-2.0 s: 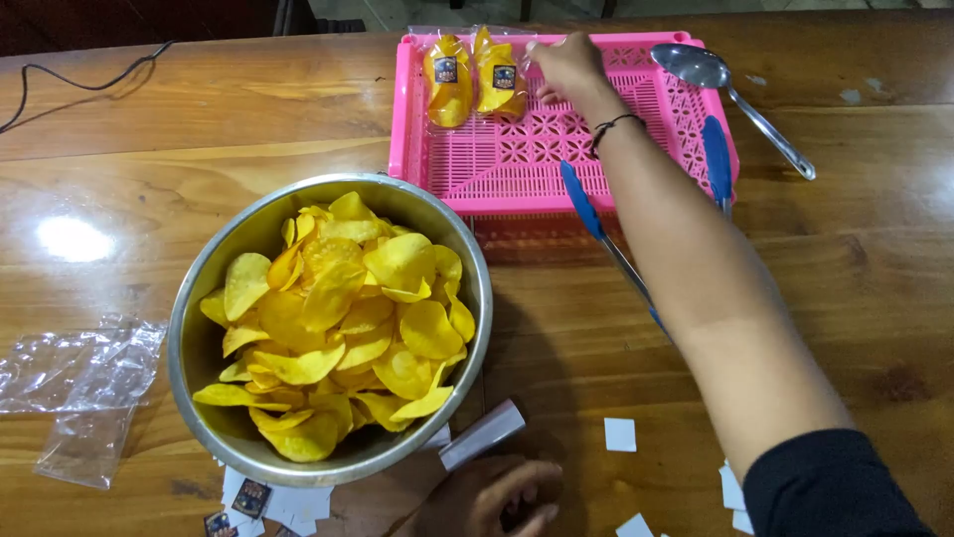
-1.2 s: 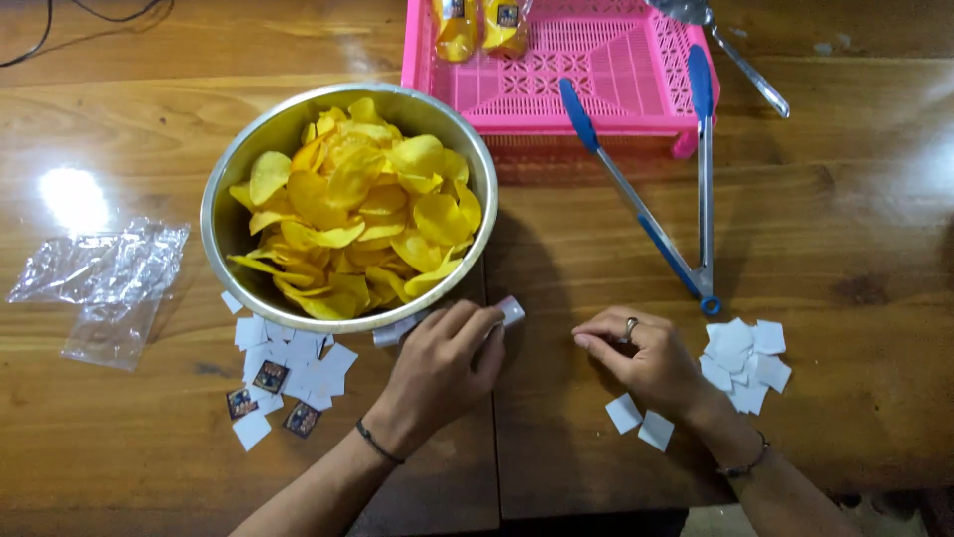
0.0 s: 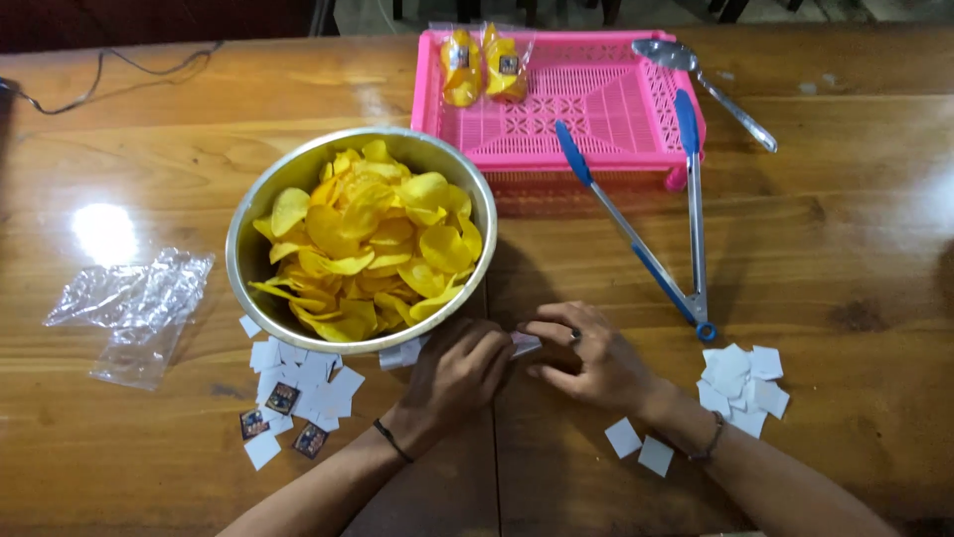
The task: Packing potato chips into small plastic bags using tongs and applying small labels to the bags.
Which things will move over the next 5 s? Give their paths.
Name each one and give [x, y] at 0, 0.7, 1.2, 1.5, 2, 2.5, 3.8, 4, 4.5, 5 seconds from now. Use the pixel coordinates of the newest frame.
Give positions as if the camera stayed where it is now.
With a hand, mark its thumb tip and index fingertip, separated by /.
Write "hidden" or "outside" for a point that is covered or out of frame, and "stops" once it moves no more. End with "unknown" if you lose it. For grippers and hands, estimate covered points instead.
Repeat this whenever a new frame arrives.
small clear plastic bag: hidden [508, 329] [507, 338] [536, 339] [547, 342] [543, 324] [556, 343] [541, 386] [515, 408] [509, 403]
folded bundle of plastic bags: [510, 346] [506, 359] [510, 362] [512, 362] [516, 362] [516, 363] stops
left hand: [518, 346]/[516, 341] [499, 342]/[506, 343] [485, 353]/[506, 341] [490, 360]/[508, 337] [517, 355]/[521, 336] [508, 351]/[500, 325] [497, 350]/[512, 335] [456, 336]/[510, 314] [544, 434]/[566, 375] [541, 416]/[551, 357]
right hand: [530, 367]/[528, 330] [530, 350]/[528, 333] [545, 351]/[546, 346] [591, 324]/[591, 312] [580, 320]/[583, 302] [593, 305]/[602, 293] [634, 281]/[639, 309] [625, 306]/[631, 330] [590, 348]/[557, 312] [551, 365]/[561, 358]

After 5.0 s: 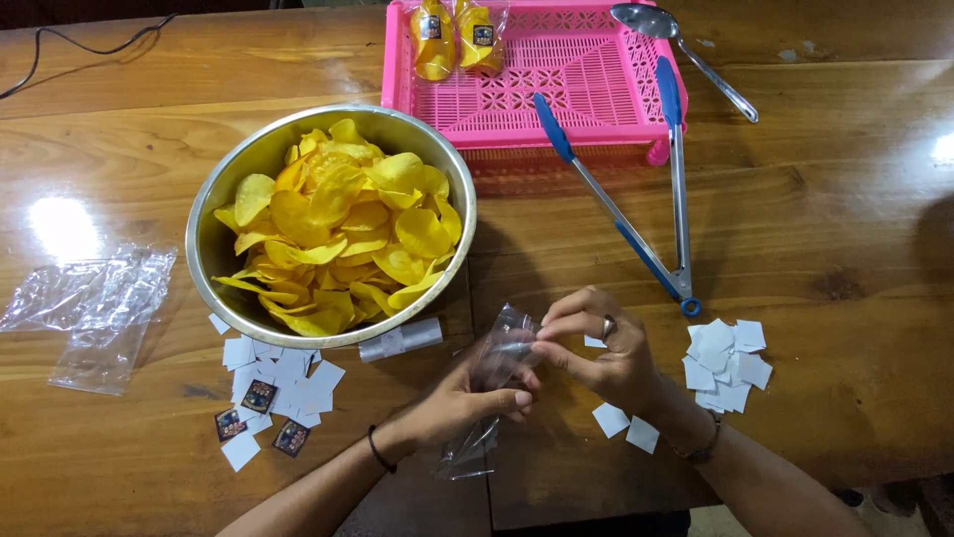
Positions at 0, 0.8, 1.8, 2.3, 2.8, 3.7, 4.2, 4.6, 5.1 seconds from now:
small clear plastic bag: [492, 388] [488, 399] [501, 402] [498, 420] [495, 407] [491, 434] [482, 431] [491, 412] [493, 413]
left hand: [525, 399]/[534, 338] [516, 368]/[502, 366] [521, 375]/[505, 358] [517, 369]/[525, 356] [508, 444]/[534, 387] [509, 422]/[545, 373] [485, 391]/[567, 396] [511, 405]/[552, 379] [513, 398]/[551, 380]
right hand: [533, 348]/[542, 340] [530, 350]/[538, 346] [548, 381]/[553, 380] [537, 397]/[540, 392] [546, 377]/[532, 378] [548, 378]/[527, 364] [552, 412]/[540, 412] [591, 269]/[631, 210] [628, 237]/[694, 176]

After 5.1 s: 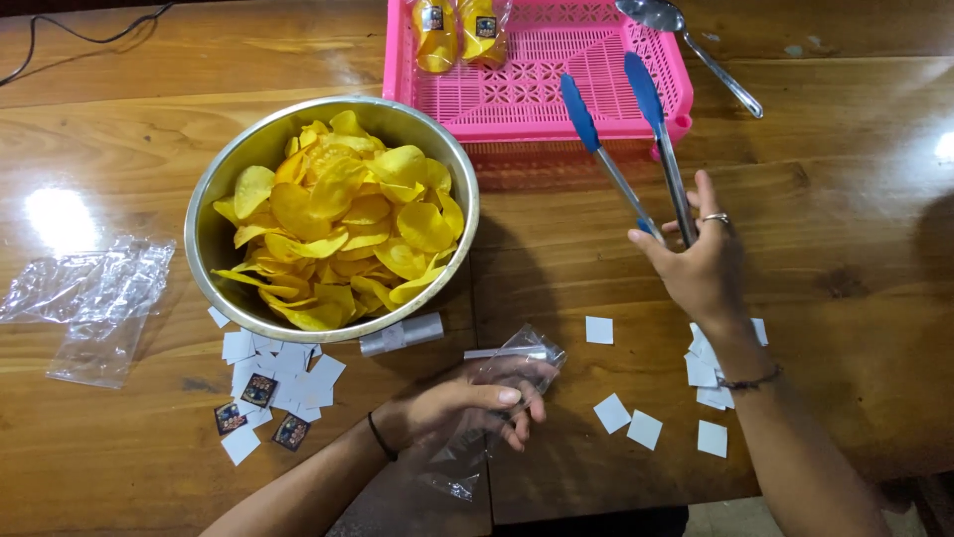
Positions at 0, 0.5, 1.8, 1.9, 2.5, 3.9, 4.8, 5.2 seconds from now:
metal tongs with blue tips: [648, 179] [565, 214] [584, 198] [579, 195] [568, 200] [674, 298] [653, 301] [639, 318]
small clear plastic bag: [496, 410] [493, 409] [487, 400] [485, 400] [485, 400] [458, 396] [465, 386] [465, 385]
yellow potato chip: hidden hidden hidden hidden [395, 162] [522, 306] [497, 314] [471, 367]
left hand: [517, 396]/[555, 377] [520, 401]/[555, 375] [510, 397]/[550, 365] [509, 399]/[549, 365] [509, 394]/[548, 363] [459, 389]/[501, 343] [495, 406]/[522, 345] [491, 408]/[503, 350]
right hand: [634, 234]/[702, 173] [592, 256]/[576, 175] [609, 223]/[585, 166] [612, 215]/[575, 169] [608, 229]/[587, 180] [744, 319]/[699, 283] [725, 324]/[681, 287] [728, 341]/[677, 296]

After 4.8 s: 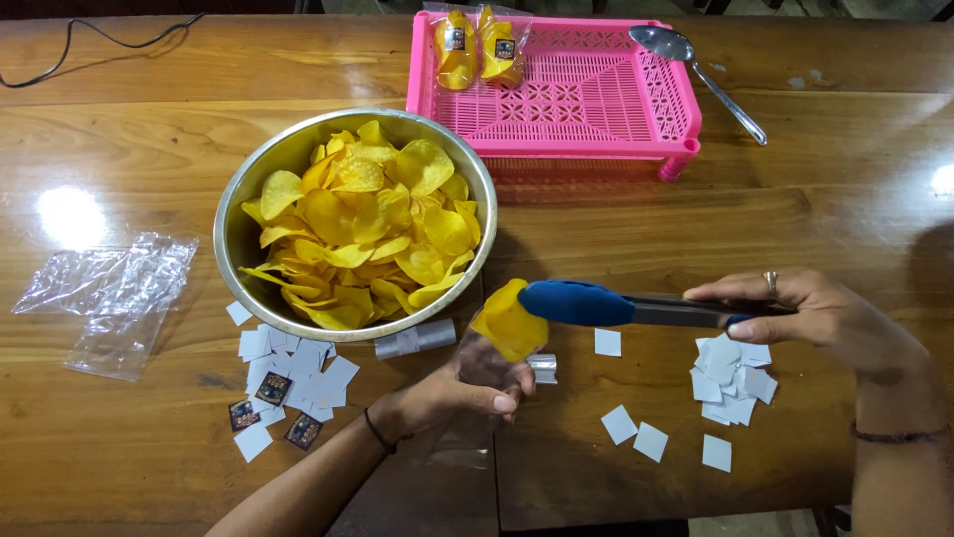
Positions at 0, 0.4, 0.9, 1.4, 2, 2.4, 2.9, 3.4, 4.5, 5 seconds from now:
metal tongs with blue tips: [663, 310] [651, 326] [606, 251] [492, 244] [525, 184] [525, 199] [508, 213] [526, 216] [618, 168] [621, 142]
small clear plastic bag: [481, 385] [482, 383] [495, 383] [502, 379] [494, 373] [487, 369] [501, 358] [510, 365] [532, 353] [539, 336]
yellow potato chip: [510, 319] [488, 367] [492, 382] [493, 391] [494, 379] [482, 369] [488, 371] [494, 381] [507, 367] [504, 370]
left hand: [512, 404]/[537, 348] [508, 406]/[519, 352] [515, 409]/[536, 319] [507, 415]/[539, 335] [525, 412]/[533, 385] [508, 372]/[519, 363] [531, 391]/[514, 348] [539, 424]/[536, 367] [547, 391]/[502, 315] [535, 375]/[515, 319]
right hand: [733, 336]/[690, 299] [735, 351]/[686, 307] [599, 324]/[585, 272] [523, 336]/[504, 286] [535, 295]/[514, 238] [534, 298]/[512, 242] [525, 338]/[505, 254] [534, 331]/[512, 256] [546, 316]/[538, 219] [567, 294]/[564, 198]

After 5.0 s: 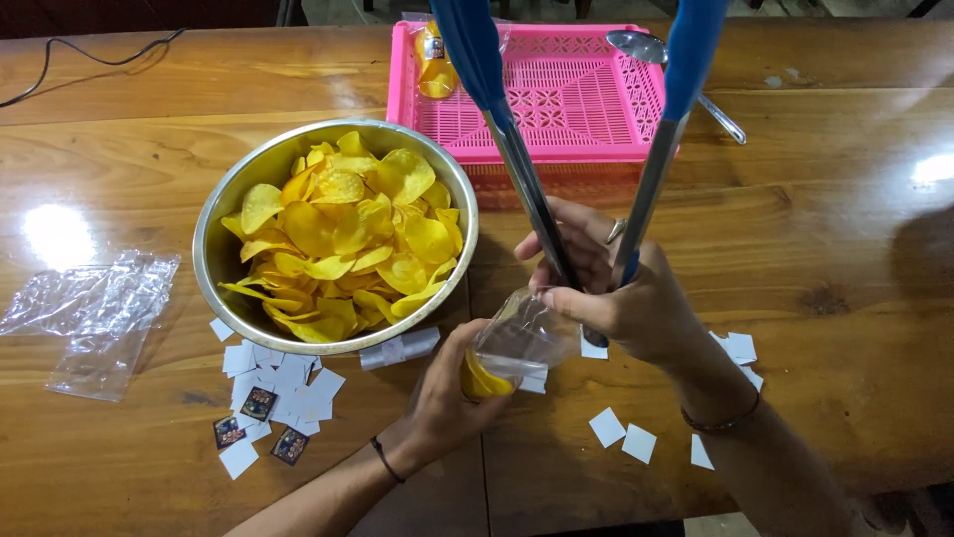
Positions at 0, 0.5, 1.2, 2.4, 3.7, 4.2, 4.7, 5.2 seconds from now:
metal tongs with blue tips: [586, 149] [541, 180] [491, 258] [502, 235] [591, 208] [661, 229] [691, 255] [712, 258]
small clear plastic bag: [516, 343] [521, 343] [531, 365] [510, 340] [471, 325] [483, 314] [501, 317] [499, 325]
yellow potato chip: [484, 377] [488, 378] [496, 394] [487, 383] [466, 364] [471, 366] stops
yellow potato chip: hidden hidden hidden hidden [458, 194] [525, 231] [547, 272] [561, 280]
left hand: [516, 382]/[493, 326] [515, 386]/[494, 324] [521, 409]/[506, 344] [517, 396]/[494, 325] [507, 376]/[473, 311] [510, 376]/[472, 311] [512, 374]/[478, 308] [508, 377]/[482, 307]
right hand: [540, 301]/[534, 206] [581, 234]/[575, 171] [475, 305]/[517, 220] [520, 280]/[540, 207] [634, 241]/[620, 251] [712, 256]/[680, 264] [757, 278]/[715, 244] [789, 279]/[745, 238]

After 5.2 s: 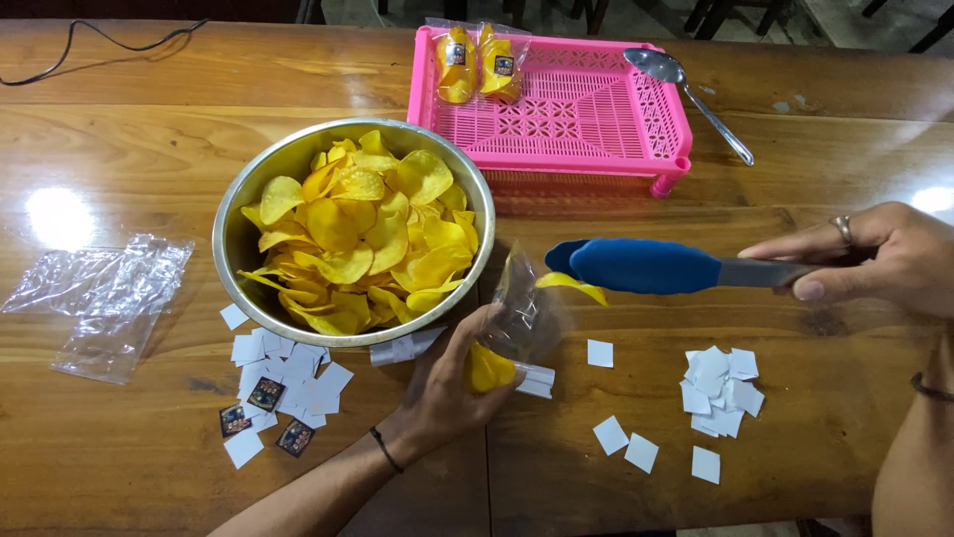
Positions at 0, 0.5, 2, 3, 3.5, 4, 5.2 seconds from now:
metal tongs with blue tips: [723, 272] [732, 273] [642, 201] [600, 315] [598, 322] [607, 339] [589, 234]
small clear plastic bag: [514, 325] [525, 344] [483, 331] [480, 339] [470, 335] [469, 329] [528, 370]
yellow potato chip: [489, 368] [494, 385] [467, 376] [470, 371] [464, 366] [463, 369] [495, 391]
yellow potato chip: [572, 286] [576, 309] [470, 204] [474, 237] [479, 266] [476, 300] [506, 378]
left hand: [520, 377]/[499, 306] [521, 402]/[517, 324] [519, 395]/[485, 302] [523, 380]/[476, 297] [513, 374]/[464, 293] [515, 385]/[466, 309] [532, 412]/[514, 336]
right hand: [798, 295]/[756, 254] [820, 293]/[776, 236] [725, 235]/[689, 190] [623, 365]/[627, 307] [624, 376]/[629, 315] [629, 393]/[618, 330] [597, 279]/[626, 206]

